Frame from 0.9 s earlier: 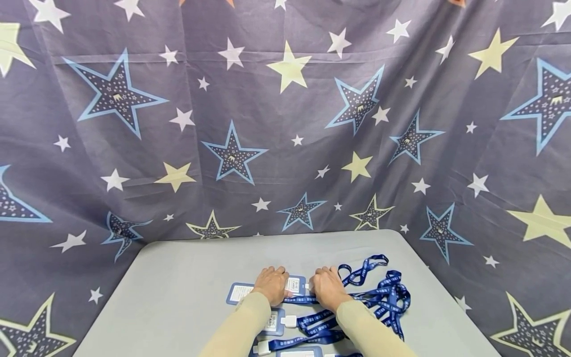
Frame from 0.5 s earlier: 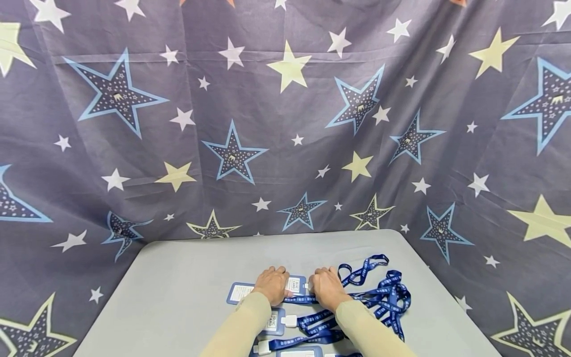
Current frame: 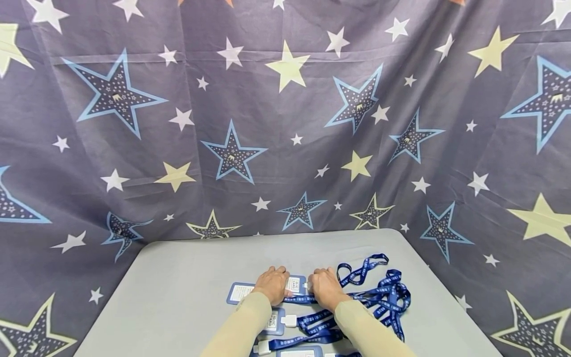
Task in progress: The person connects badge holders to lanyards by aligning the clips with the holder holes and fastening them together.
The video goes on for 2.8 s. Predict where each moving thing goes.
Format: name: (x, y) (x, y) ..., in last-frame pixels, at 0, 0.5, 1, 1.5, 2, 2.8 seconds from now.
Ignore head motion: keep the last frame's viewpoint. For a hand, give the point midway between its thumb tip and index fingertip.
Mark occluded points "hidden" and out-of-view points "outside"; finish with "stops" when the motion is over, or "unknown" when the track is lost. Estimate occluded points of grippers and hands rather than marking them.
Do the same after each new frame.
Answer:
left hand: (284, 283) (284, 284) (284, 281) (282, 278) (272, 275) unknown

